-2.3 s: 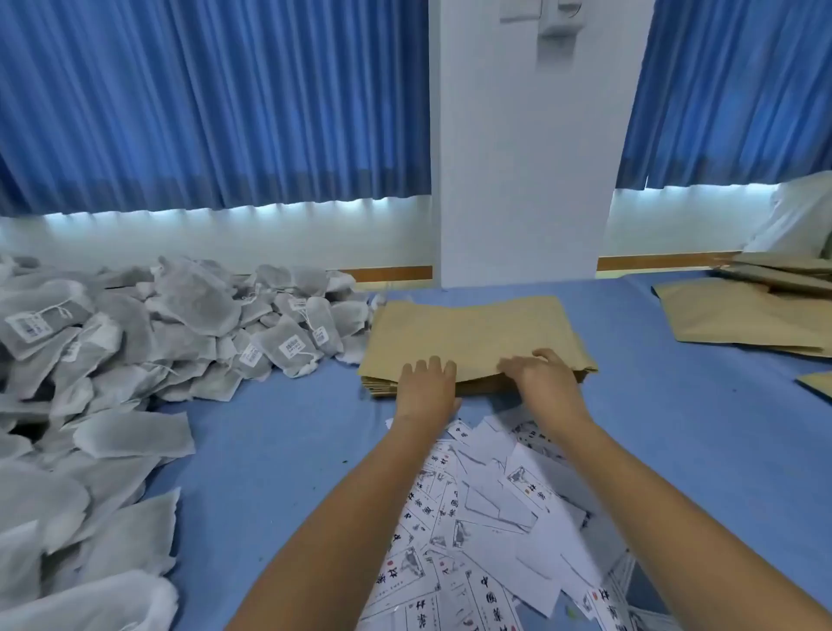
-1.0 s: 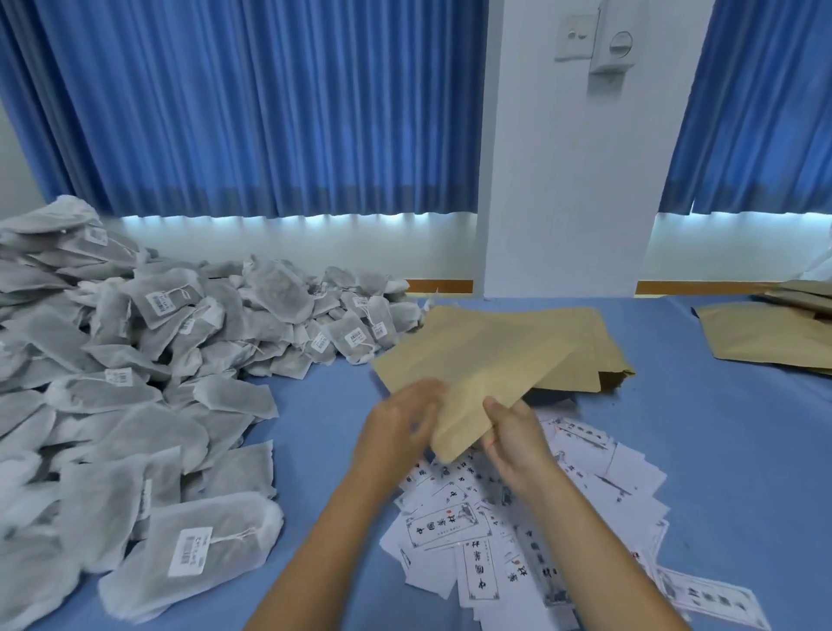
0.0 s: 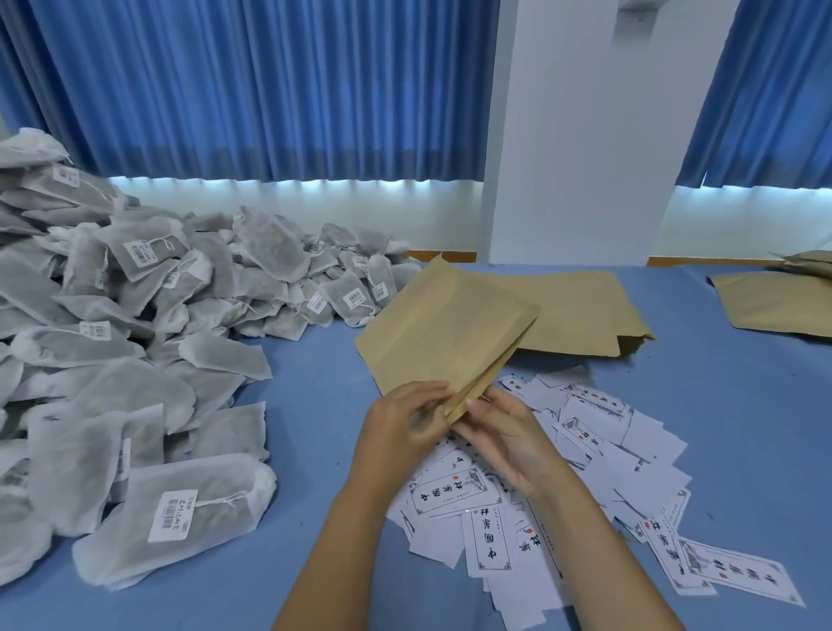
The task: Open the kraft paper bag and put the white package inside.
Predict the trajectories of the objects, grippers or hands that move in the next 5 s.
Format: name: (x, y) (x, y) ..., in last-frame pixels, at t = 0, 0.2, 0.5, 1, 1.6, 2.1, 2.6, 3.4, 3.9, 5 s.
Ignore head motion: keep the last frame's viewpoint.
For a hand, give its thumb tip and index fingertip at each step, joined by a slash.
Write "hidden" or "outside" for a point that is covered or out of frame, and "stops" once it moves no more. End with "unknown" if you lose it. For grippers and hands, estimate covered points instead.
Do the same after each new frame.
kraft paper bag: (445, 336) (452, 344) (442, 339) (434, 353) (432, 312) (444, 298) (446, 312) (389, 274) (393, 247) (383, 235)
left hand: (448, 406)/(455, 389) (468, 415)/(465, 379) (448, 416)/(448, 408) (453, 419)/(462, 389) (412, 353)/(437, 313) (410, 355)/(450, 297) (360, 307)/(369, 274) (411, 300)/(404, 292) (200, 285)/(163, 244) (253, 252)/(244, 242)
right hand: (461, 399)/(445, 381) (468, 399)/(460, 394) (457, 397)/(451, 408) (455, 398)/(458, 397) (446, 333)/(445, 337) (448, 317)/(451, 338) (469, 343)/(453, 336) (431, 318)/(410, 303) (420, 272)/(421, 264) (402, 264)/(404, 254)

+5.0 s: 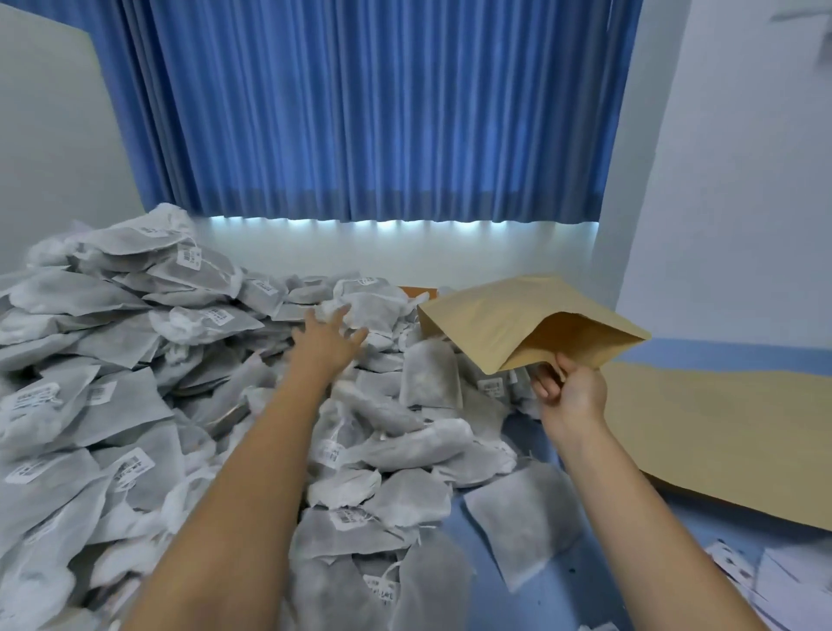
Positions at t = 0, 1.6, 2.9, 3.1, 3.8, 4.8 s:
kraft paper bag: (530, 325) outside outside outside (828, 490) outside
white mesh package: hidden (629, 598) (549, 503) (563, 516) outside (775, 489)
white mesh package: hidden outside outside outside outside (599, 516)
left hand: (361, 331)/(350, 315) outside (600, 540)/(527, 466) (614, 559)/(554, 486) outside (579, 506)/(545, 457)
right hand: (554, 365)/(563, 355) outside outside outside outside (828, 571)/outside

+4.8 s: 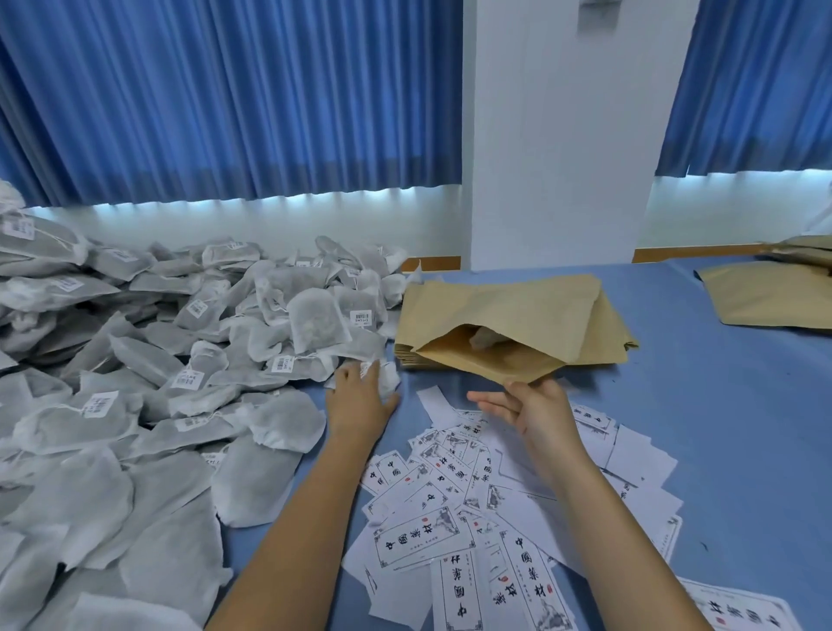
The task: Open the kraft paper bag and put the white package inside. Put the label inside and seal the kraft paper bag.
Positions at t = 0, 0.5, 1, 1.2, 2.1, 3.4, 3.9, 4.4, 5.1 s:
kraft paper bag: (510, 328) (507, 334) (490, 340) (517, 332) (520, 332) (479, 343) (479, 348) (472, 354) (472, 356)
white mesh package: (369, 375) (374, 369) (471, 362) (518, 359) (517, 359) hidden hidden hidden hidden
white paper label: (438, 406) (438, 406) hidden hidden (480, 366) hidden hidden hidden hidden
left hand: (394, 388)/(373, 359) (395, 385)/(381, 359) (478, 349)/(473, 344) (513, 366)/(511, 337) (469, 359)/(485, 356) (503, 410)/(509, 391) (453, 373)/(469, 403) (446, 382)/(459, 401) (444, 384)/(456, 404)
right hand: (507, 380)/(503, 374) (515, 380)/(515, 374) (496, 412)/(483, 397) (517, 392)/(507, 375) (520, 387)/(506, 369) (509, 384)/(507, 382) (524, 383)/(518, 372) (534, 389)/(537, 395) (552, 391)/(556, 410)

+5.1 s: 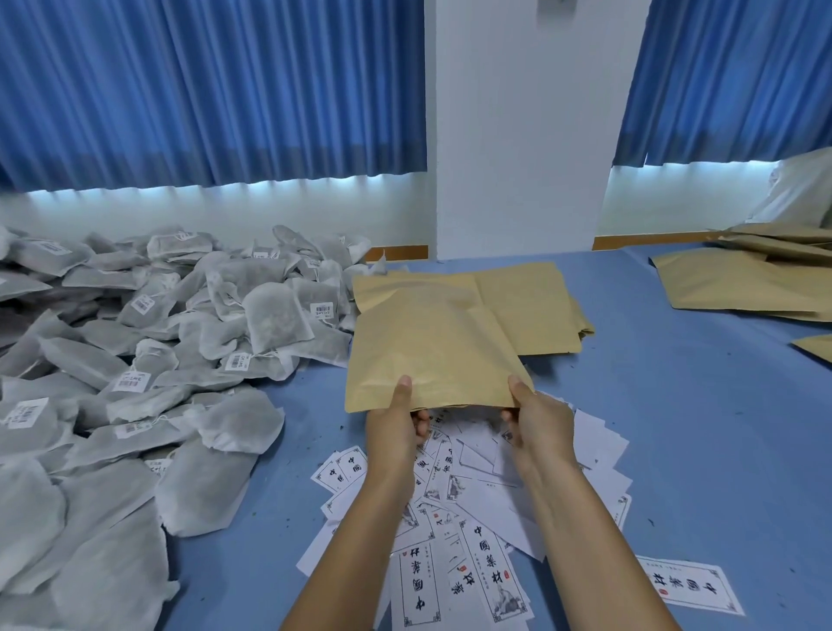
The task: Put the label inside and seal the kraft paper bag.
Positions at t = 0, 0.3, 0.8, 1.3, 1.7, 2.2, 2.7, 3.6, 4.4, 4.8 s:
kraft paper bag: (432, 347) (434, 350) (439, 349) (443, 353) (447, 354) (473, 349) (470, 347) (451, 347) (626, 309) (831, 324)
left hand: (404, 377)/(416, 397) (409, 378)/(423, 398) (415, 381)/(431, 402) (425, 385)/(442, 410) (436, 387)/(446, 421) (428, 384)/(438, 408) (426, 380)/(439, 402) (410, 376)/(421, 401) (562, 338)/(532, 293) (776, 335)/(755, 302)
right hand: (511, 380)/(514, 398) (490, 384)/(496, 390) (476, 385)/(484, 383) (458, 393)/(465, 383) (457, 393)/(465, 381) (439, 395)/(446, 393) (462, 388)/(465, 378) (496, 381)/(496, 374) (714, 386)/(710, 366) outside

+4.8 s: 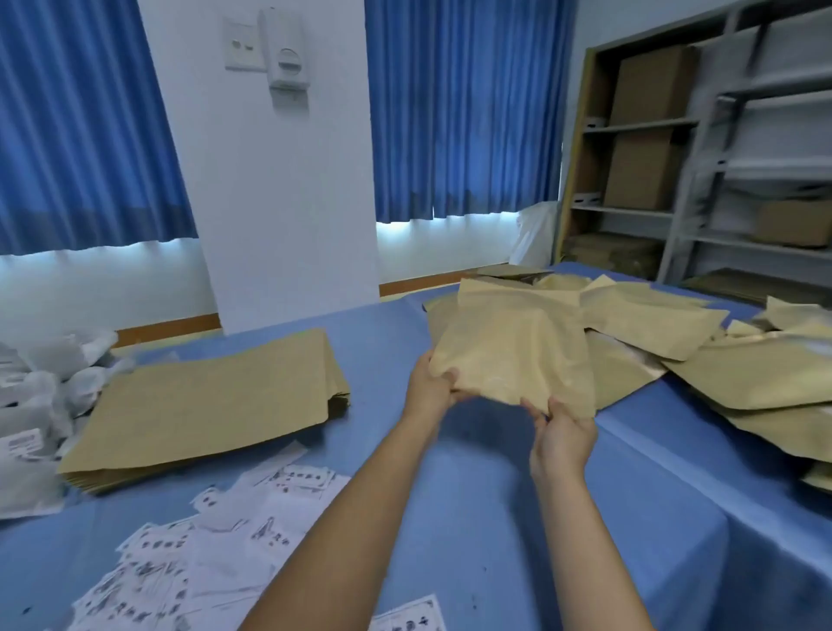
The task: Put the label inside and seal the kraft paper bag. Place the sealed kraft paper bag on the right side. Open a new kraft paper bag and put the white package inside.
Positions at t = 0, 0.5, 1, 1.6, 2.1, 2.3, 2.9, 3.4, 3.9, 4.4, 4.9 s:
kraft paper bag: (517, 345) (521, 322) (521, 322) (521, 322) (521, 322) (521, 322) hidden hidden hidden hidden hidden
kraft paper bag: (260, 388) (265, 384) (181, 427) outside outside outside (34, 547) (46, 543) (11, 543) (69, 531) (119, 500)
left hand: (457, 372)/(445, 347) (328, 403)/(309, 367) (132, 532)/(198, 462) (125, 570)/(119, 558) (116, 581)/(116, 560) (115, 563)/(124, 556) (126, 559)/(131, 556) (112, 555)/(102, 534) outside/(46, 525) outside outside
right hand: (549, 395)/(551, 382) (442, 421)/(437, 417) (237, 455)/(213, 450) (138, 531)/(115, 524) (139, 536)/(120, 530) (147, 537)/(133, 532) (160, 545)/(138, 546) (157, 560)/(135, 561) (213, 538)/(179, 520) (209, 516)/(195, 517) (208, 506)/(195, 507)

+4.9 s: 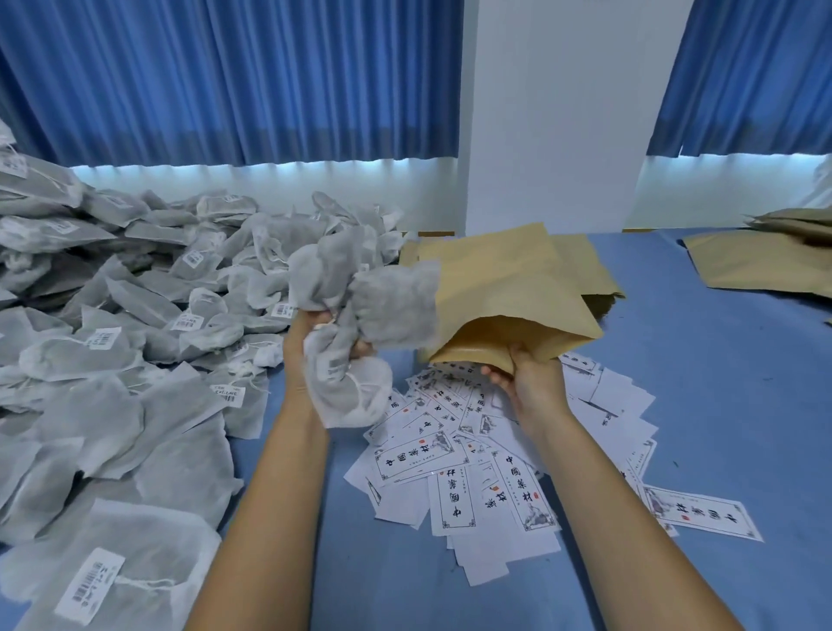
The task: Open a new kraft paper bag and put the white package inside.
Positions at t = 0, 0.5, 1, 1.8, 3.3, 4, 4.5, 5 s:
kraft paper bag: (507, 294) (487, 289) (436, 283) (457, 273) (471, 308) (491, 303) (495, 293) (450, 297)
bunch of white mesh packages: (358, 319) (488, 352) (482, 338) hidden hidden (474, 306) hidden hidden
white mesh package: (239, 403) (239, 403) (239, 403) (239, 403) (239, 406) (343, 371) (507, 341) (434, 330)
left hand: (331, 312)/(347, 315) (468, 365)/(485, 334) (453, 306)/(458, 287) (478, 284)/(457, 275) (277, 373)/(263, 349) (386, 367)/(376, 343) (519, 349)/(524, 325) (492, 297)/(482, 294)
right hand: (511, 344)/(500, 341) (486, 358)/(480, 345) (449, 358)/(447, 356) (464, 354)/(451, 332) (493, 348)/(482, 349) (518, 340)/(500, 332) (501, 352)/(499, 338) (472, 357)/(466, 354)

